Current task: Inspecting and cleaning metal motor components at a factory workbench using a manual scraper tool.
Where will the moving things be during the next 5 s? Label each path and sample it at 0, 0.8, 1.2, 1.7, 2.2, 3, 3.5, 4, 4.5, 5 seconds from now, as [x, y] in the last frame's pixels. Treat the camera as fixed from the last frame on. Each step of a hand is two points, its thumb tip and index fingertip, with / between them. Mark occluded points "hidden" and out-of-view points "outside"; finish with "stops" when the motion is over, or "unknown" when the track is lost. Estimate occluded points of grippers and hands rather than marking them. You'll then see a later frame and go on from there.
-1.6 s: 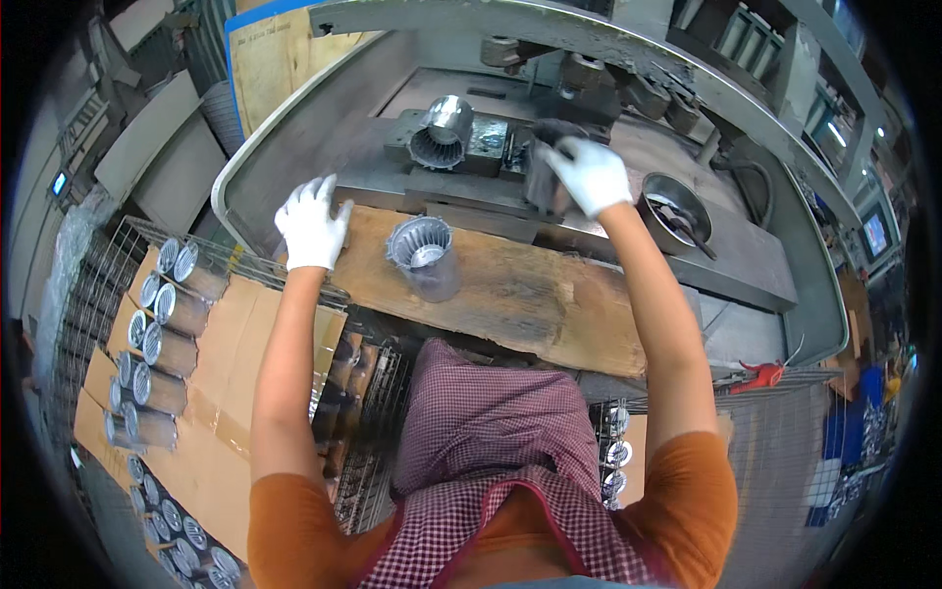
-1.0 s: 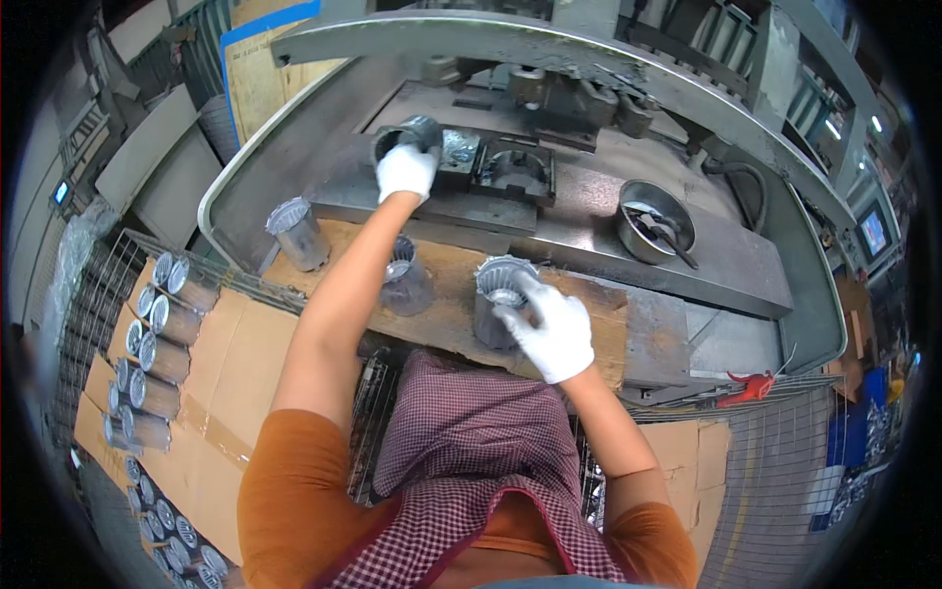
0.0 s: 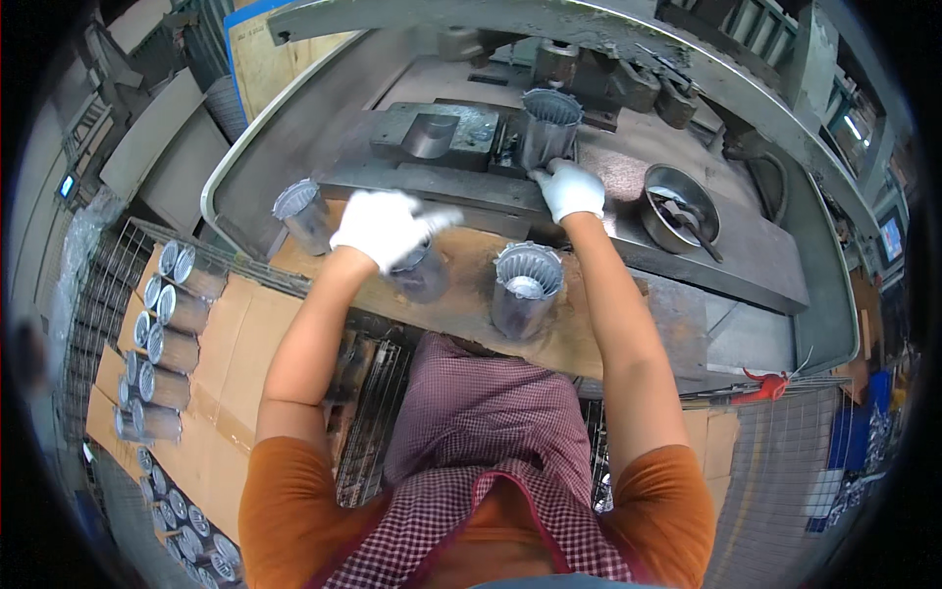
finned metal cylinder housing: [525, 290] [525, 290] [525, 290] [525, 290] [592, 312] [578, 321] [547, 312] [541, 284] stops
finned metal cylinder housing: [417, 269] [414, 124] [415, 135] [425, 136] stops
red air blow gun: [765, 387] [765, 387] [765, 387] [772, 380] [642, 381] [609, 369] [661, 363] [775, 383] stops
left hand: [449, 223]/[416, 223] [443, 131]/[430, 119] [454, 147]/[426, 143] [479, 244]/[447, 202] [597, 327]/[608, 294] [576, 332]/[577, 303] [563, 328]/[540, 292] [530, 283]/[504, 229] [529, 271]/[483, 245] [418, 247]/[389, 226]
right hand: [531, 173]/[549, 175] [737, 336]/[741, 336] [738, 331]/[740, 335] [765, 361]/[782, 370] [616, 379]/[618, 376] [587, 377]/[610, 372] [637, 365]/[649, 350] [767, 377]/[786, 390] [734, 326]/[723, 339] [725, 329]/[719, 340]

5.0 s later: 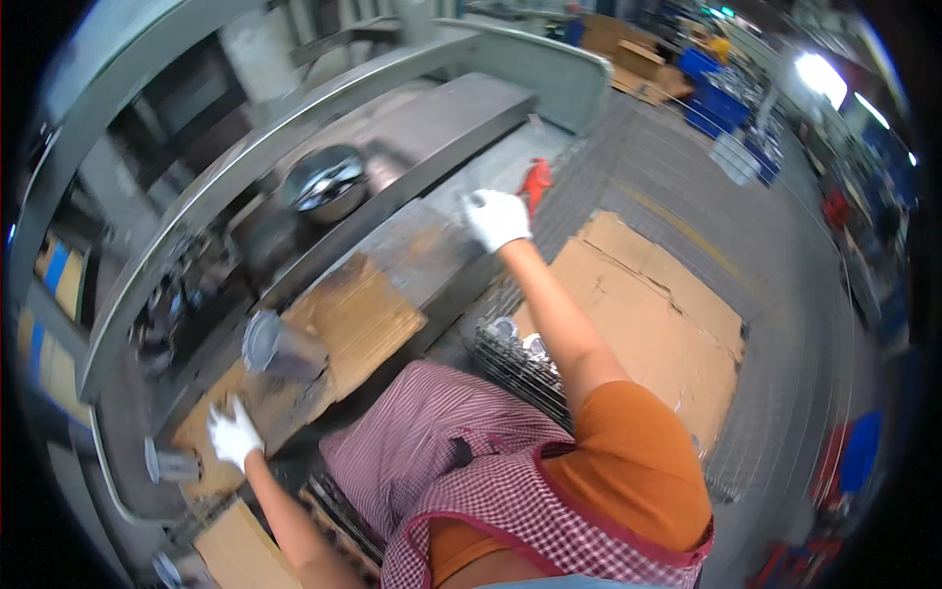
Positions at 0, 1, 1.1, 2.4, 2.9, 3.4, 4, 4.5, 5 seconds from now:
finned metal cylinder housing: [283, 348] [283, 348] [283, 348] [284, 341] [407, 353] [534, 333] [548, 318] [522, 319] [511, 320]
left hand: [234, 400]/[210, 407] [242, 395]/[223, 397] [242, 395]/[224, 397] [309, 358]/[282, 354] [400, 395]/[386, 383] [498, 334]/[457, 271] [509, 225]/[497, 210] [505, 231]/[497, 215] [505, 233]/[500, 214]
right hand: [464, 199]/[476, 208] [215, 218]/[218, 205] [214, 211]/[221, 198] [405, 250]/[413, 213] [450, 314]/[436, 299] [565, 323]/[532, 329] [544, 324]/[564, 310] [522, 333]/[536, 314] [513, 213]/[522, 194]

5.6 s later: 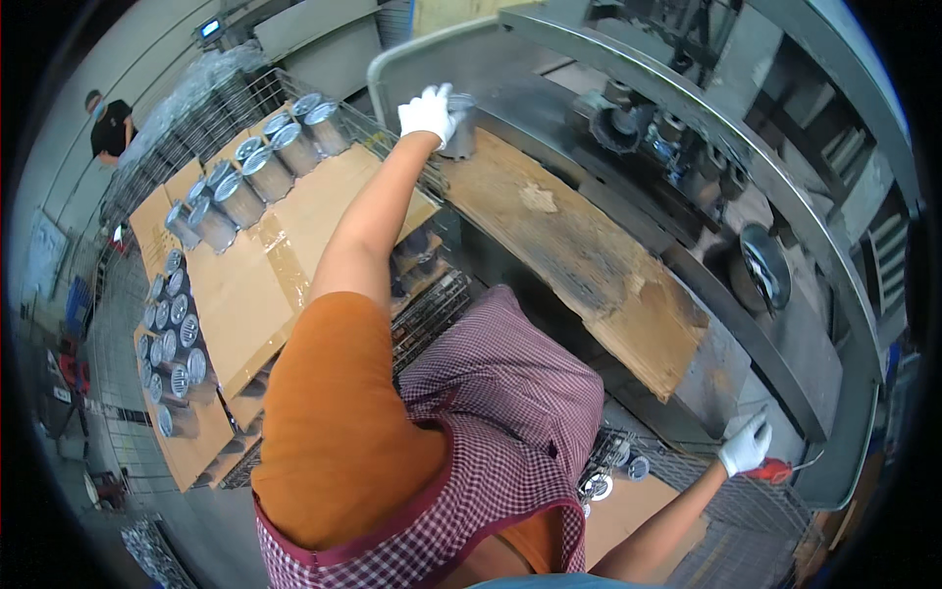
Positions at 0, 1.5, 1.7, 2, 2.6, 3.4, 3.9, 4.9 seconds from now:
finned metal cylinder housing: [456, 127] [558, 204] stops
finned metal cylinder housing: [212, 225] hidden hidden hidden [398, 106] [425, 121] stops
finned metal cylinder housing: [240, 199] [240, 199] [240, 199] [240, 199] [240, 199] [240, 199] [246, 221] [448, 110]
left hand: [470, 116]/[458, 93] [296, 183]/[297, 177] [411, 36]/[418, 37] [471, 32]/[478, 34] [407, 59]/[387, 66] [279, 135]/[263, 134] [250, 199]/[240, 210] [461, 70]/[433, 81]
right hand: [763, 411]/[762, 421] [750, 425]/[756, 426] [754, 398]/[748, 407] [755, 403]/[748, 411] [769, 418]/[771, 427] [777, 417]/[779, 425] [776, 414]/[777, 423] [771, 413]/[773, 426]

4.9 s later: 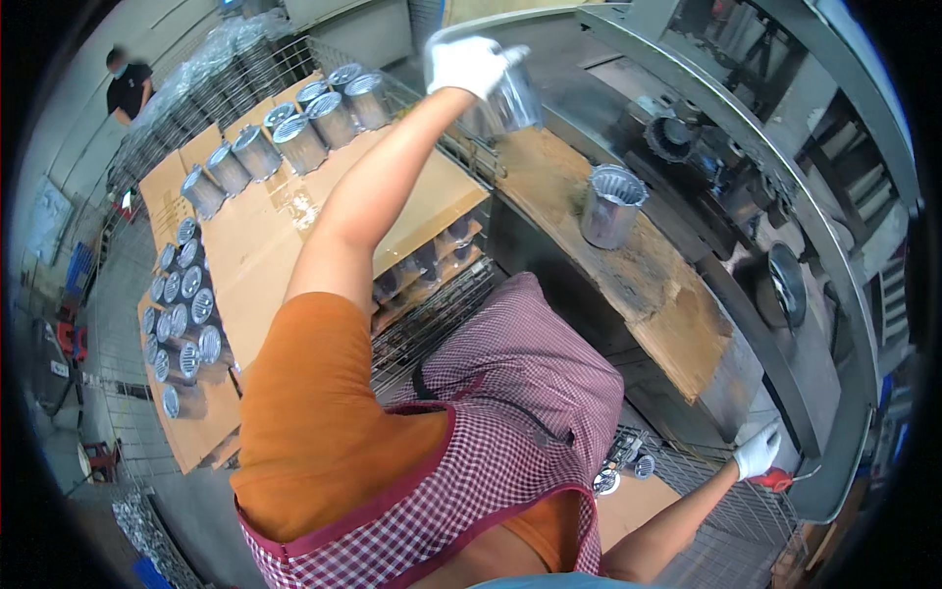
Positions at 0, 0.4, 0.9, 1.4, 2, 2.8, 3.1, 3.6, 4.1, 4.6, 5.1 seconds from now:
finned metal cylinder housing: [508, 97] [519, 115] [518, 132] stops
red air blow gun: [773, 480] [773, 480] [773, 480] [773, 480] [731, 455] [633, 394] [613, 393] [608, 419] [630, 392] [606, 418] [624, 396]
left hand: [527, 58]/[492, 65] [563, 137]/[561, 117] [575, 181]/[582, 164] [578, 189]/[577, 181] stops
right hand: [775, 420]/[776, 432] [773, 420]/[771, 431] [782, 422]/[783, 431] [789, 416]/[788, 427] [793, 442]/[802, 453] [612, 404]/[618, 385] [587, 406]/[603, 381] [584, 443]/[589, 409] [599, 410]/[612, 387] [581, 440]/[589, 411] [597, 404]/[608, 401]

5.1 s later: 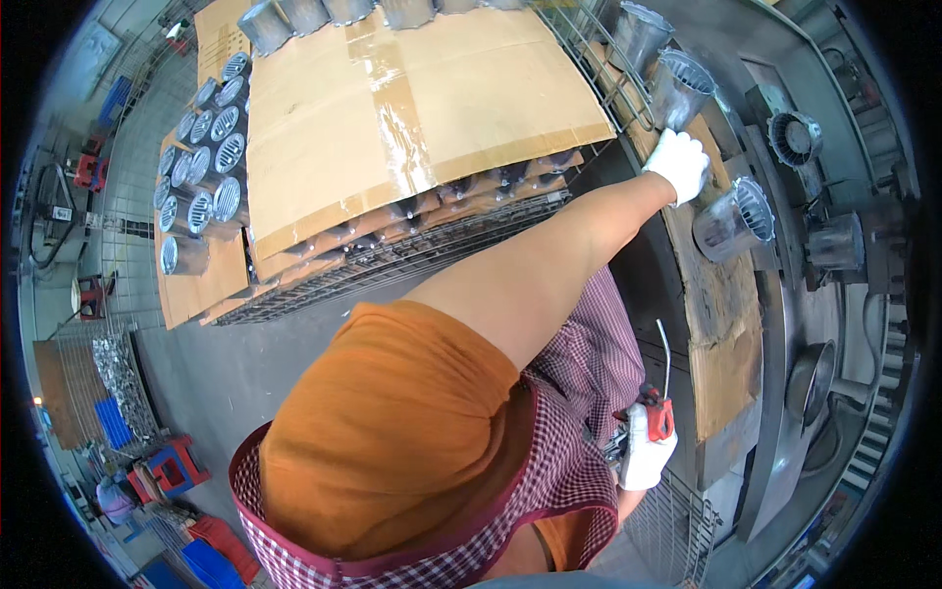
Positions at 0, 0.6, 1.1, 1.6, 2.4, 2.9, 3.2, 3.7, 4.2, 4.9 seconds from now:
red air blow gun: [659, 418] [644, 493] [642, 468] [636, 469] [635, 469] [638, 458] [638, 460] [628, 455] [625, 464] [632, 467]
right hand: [627, 408]/[637, 408] [614, 490]/[616, 470] [607, 482]/[618, 443] [597, 482]/[612, 439] [589, 483]/[605, 440] [597, 470]/[617, 429] [595, 469]/[615, 429] [585, 461]/[608, 425] [578, 475]/[599, 433] [580, 478]/[601, 436]

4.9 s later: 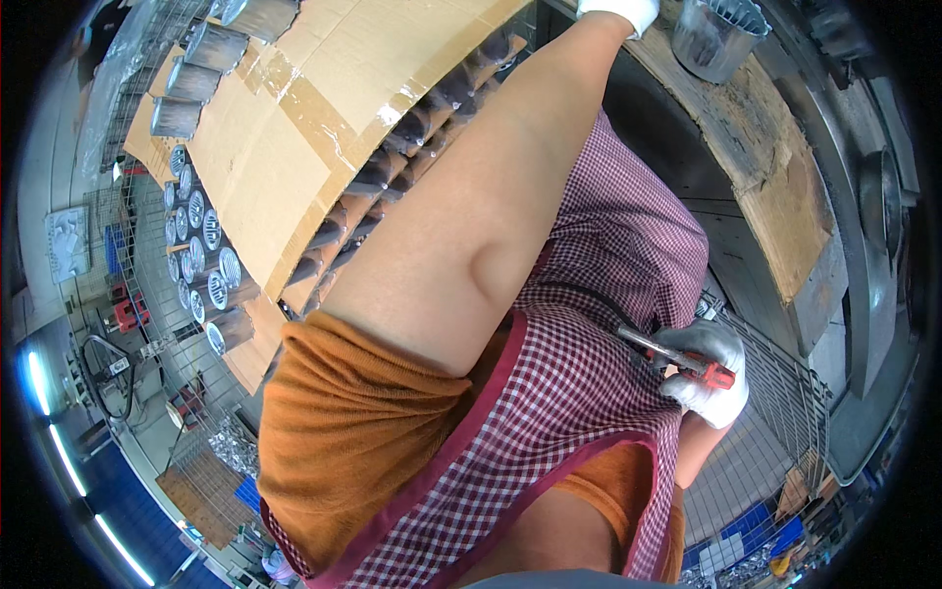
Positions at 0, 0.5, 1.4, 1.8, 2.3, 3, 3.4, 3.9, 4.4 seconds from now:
red air blow gun: [708, 373] [701, 362] [696, 361] [668, 341] [671, 330] [679, 324] [683, 315] [750, 299] hidden
left hand: outside outside outside [661, 2]/[651, 1] outside outside outside outside outside
right hand: [651, 400]/[663, 342] [647, 390]/[661, 333] [642, 385]/[654, 332] [628, 362]/[638, 323] [634, 349]/[645, 319] [648, 340]/[655, 319] [649, 327]/[660, 316] [725, 276]/[737, 274] [842, 379]/[843, 390]

